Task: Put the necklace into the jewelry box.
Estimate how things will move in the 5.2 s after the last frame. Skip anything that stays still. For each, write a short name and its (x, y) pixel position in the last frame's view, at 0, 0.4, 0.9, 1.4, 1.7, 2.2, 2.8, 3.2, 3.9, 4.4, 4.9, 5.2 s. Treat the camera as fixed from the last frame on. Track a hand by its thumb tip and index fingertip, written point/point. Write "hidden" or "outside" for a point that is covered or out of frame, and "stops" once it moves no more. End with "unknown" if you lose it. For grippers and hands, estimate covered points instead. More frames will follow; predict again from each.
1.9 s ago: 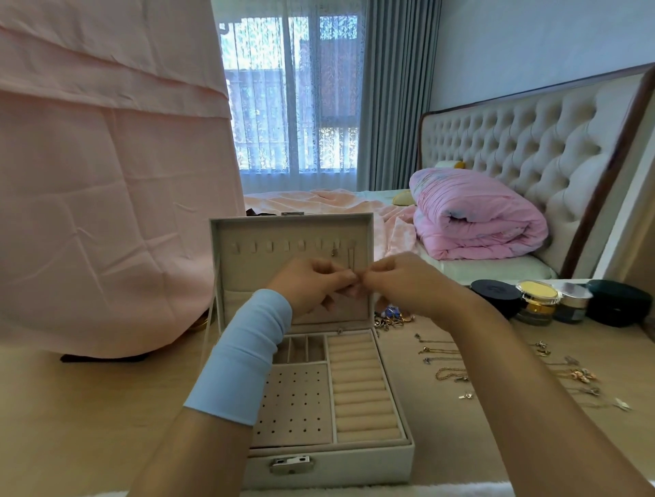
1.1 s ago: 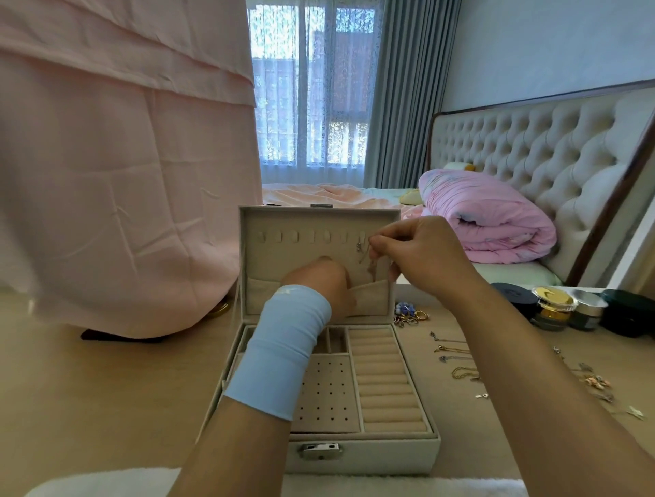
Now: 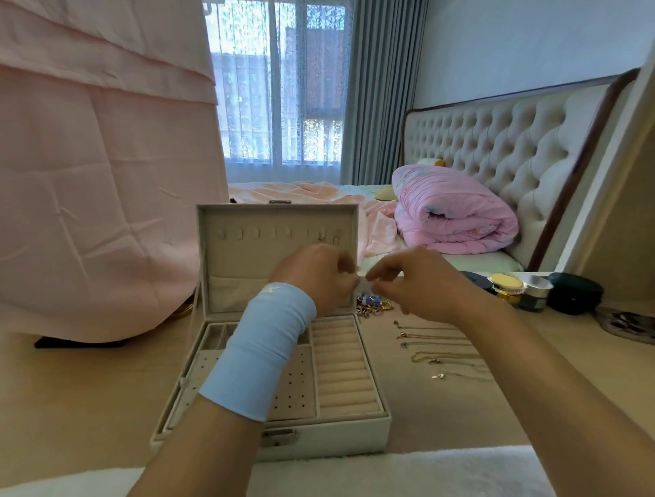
thin necklace with white pendant: (466, 377) (466, 377) (458, 380) (461, 380) (432, 377) (374, 301) (296, 315) (299, 316) (318, 277) (318, 294) (319, 285) (321, 285)
left hand: (360, 272)/(358, 270) (451, 361)/(452, 362) (447, 370)/(448, 374) (430, 333)/(430, 337) (409, 312)/(415, 314) (360, 244)/(376, 238) (285, 238)/(296, 238) (299, 264)/(306, 273) (286, 240)/(285, 259) (309, 269)/(305, 283) (308, 282)/(316, 280) (325, 277)/(332, 278)
right hand: (374, 285)/(364, 280) (465, 367)/(459, 368) (469, 384)/(462, 376) (444, 353)/(438, 359) (429, 324)/(418, 339) (380, 259)/(363, 276) (308, 251)/(299, 263) (326, 251)/(314, 267) (321, 218)/(318, 219) (310, 255)/(309, 279) (315, 256)/(309, 272) (317, 248)/(311, 258)

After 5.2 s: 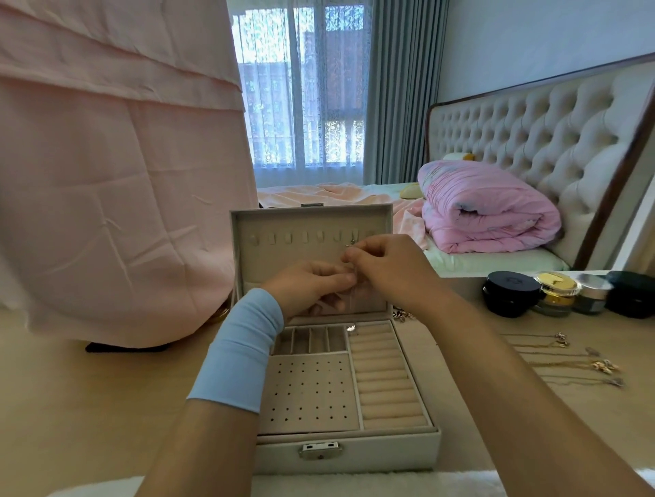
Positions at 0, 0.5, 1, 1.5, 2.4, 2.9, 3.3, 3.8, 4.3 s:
thin necklace with white pendant: (350, 287) (351, 288) (348, 265) (336, 251) stops
thin necklace with small silver pendant: (578, 381) (578, 381) (578, 381) (578, 381) (578, 381) (589, 401) (621, 410) (539, 385) (404, 325)
left hand: (355, 279)/(362, 280) (348, 268)/(351, 267) (337, 294)/(336, 291) (331, 288)/(331, 285) (487, 367)/(490, 362) (490, 378)/(488, 375) (479, 342)/(472, 354) (444, 278)/(431, 300) (343, 238)/(347, 254)
right hand: (345, 250)/(339, 260) (346, 284)/(353, 301) (348, 236)/(345, 248) (336, 277)/(330, 278) (500, 370)/(496, 367) (507, 384)/(499, 377) (484, 357)/(479, 360) (452, 292)/(447, 312) (378, 247)/(374, 262)

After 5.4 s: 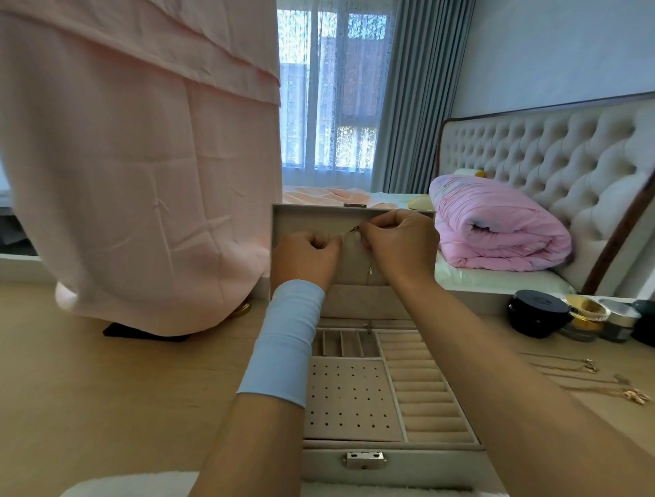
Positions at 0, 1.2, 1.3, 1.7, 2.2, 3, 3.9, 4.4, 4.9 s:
thin necklace with small silver pendant: (368, 282) (373, 293) (375, 294) (375, 292) (369, 259) (357, 255) (368, 259) stops
gold necklace with charm pendant: (604, 391) (604, 391) (604, 391) (604, 391) (604, 391) (604, 391) (604, 391) outside outside
left hand: (332, 235)/(329, 256) (367, 270)/(369, 269) (382, 276)/(385, 278) (376, 270)/(377, 274) (362, 296)/(350, 274) (360, 293)/(350, 283) (498, 385)/(496, 383) (495, 367)/(481, 375) (488, 304)/(499, 318)
right hand: (365, 225)/(363, 229) (370, 246)/(364, 253) (371, 244)/(364, 249) (367, 304)/(362, 310) (373, 242)/(368, 252) (363, 288)/(350, 282) (509, 384)/(501, 380) (500, 387)/(491, 379) (506, 308)/(508, 337)

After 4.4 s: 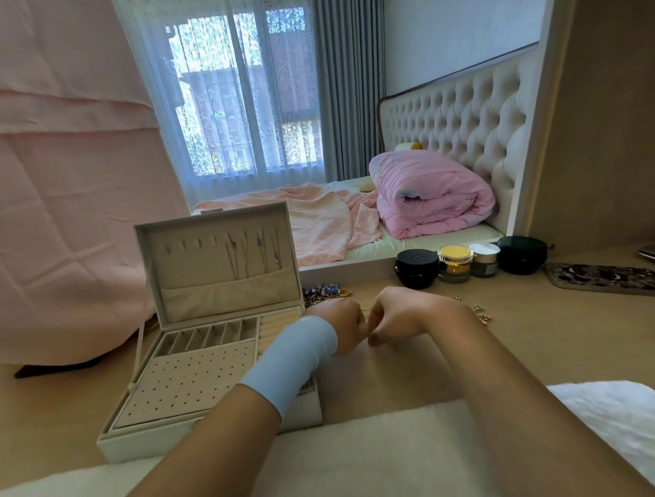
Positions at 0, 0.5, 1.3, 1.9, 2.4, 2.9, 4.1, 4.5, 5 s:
gold necklace with charm pendant: (370, 334) (380, 329) (323, 307) (229, 332) (234, 333) (230, 334) (220, 306) (218, 306) (214, 298)
left hand: (361, 322)/(355, 331) (328, 271)/(335, 280) (235, 228)/(230, 251) (188, 239)/(180, 250) (190, 244)/(184, 269) (189, 244)/(185, 262) (206, 276)/(212, 284) (211, 283)/(214, 281) (213, 268)/(217, 274)
right hand: (368, 337)/(365, 333) (337, 271)/(339, 295) (265, 218)/(255, 243) (215, 238)/(220, 241) (221, 226)/(220, 232) (218, 238)/(223, 240) (209, 261)/(205, 280) (216, 254)/(207, 260) (208, 309)/(214, 320)

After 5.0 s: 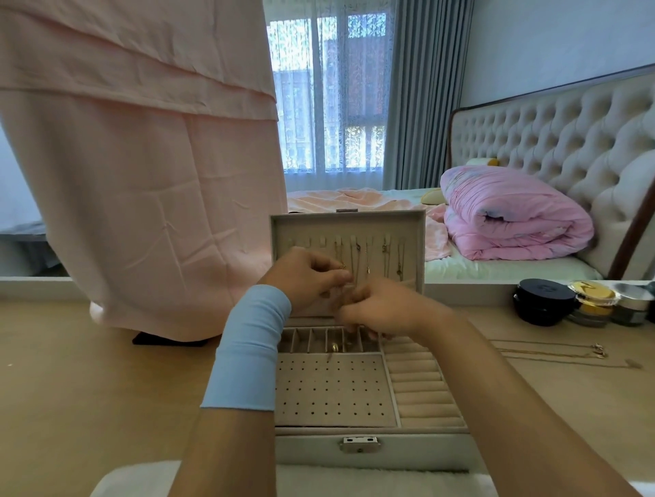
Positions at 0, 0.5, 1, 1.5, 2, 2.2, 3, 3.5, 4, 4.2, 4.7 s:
gold necklace with charm pendant: (338, 302) (348, 280) (333, 273) (336, 268) (339, 262) stops
thin necklace with silver charm: (573, 363) (573, 363) (573, 363) (573, 363) (573, 363) (573, 363) outside outside (575, 399) (522, 396) (291, 239)
left hand: (348, 272)/(350, 278) (322, 289)/(335, 280) (328, 294)/(330, 293) (368, 274)/(370, 273) (485, 348)/(487, 346) (472, 356)/(480, 359) (491, 323)/(490, 333) (457, 280)/(473, 310) (428, 265)/(430, 290) (392, 262)/(391, 288) (296, 232)/(296, 241)
right hand: (338, 314)/(344, 327) (342, 251)/(341, 269) (330, 266)/(328, 275) (377, 284)/(366, 278) (490, 342)/(481, 344) (494, 350)/(481, 348) (497, 349)/(494, 352) (473, 290)/(474, 317) (439, 263)/(443, 290) (412, 256)/(409, 279) (330, 229)/(329, 233)

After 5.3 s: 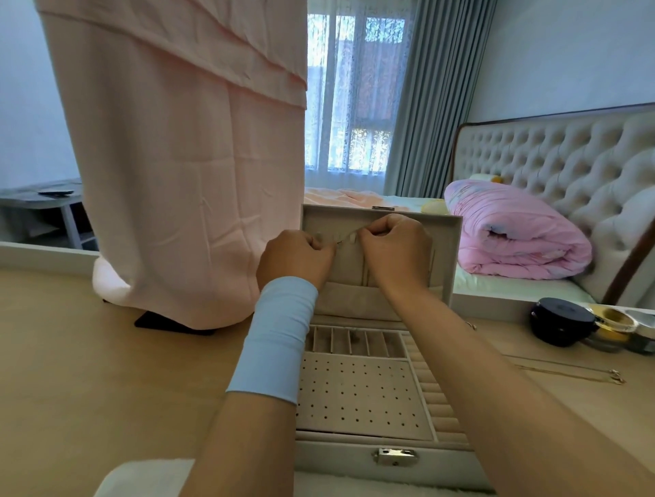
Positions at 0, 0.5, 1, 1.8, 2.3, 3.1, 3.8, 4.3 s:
thin necklace with silver charm: (346, 282) (345, 291) (346, 289) (348, 278) (350, 282) (358, 290) (353, 288) (347, 262)
left hand: (324, 241)/(320, 263) (330, 260)/(322, 277) (326, 248)/(330, 249) (340, 228)/(337, 257) (342, 248)/(331, 268) (386, 275)/(385, 284) (341, 268)/(345, 272) (326, 284)/(334, 288)
right hand: (367, 228)/(362, 229) (349, 266)/(352, 289) (350, 254)/(359, 272) (367, 222)/(363, 222) (361, 257)/(362, 269) (365, 249)/(358, 251) (352, 265)/(350, 283) (347, 238)/(343, 244)

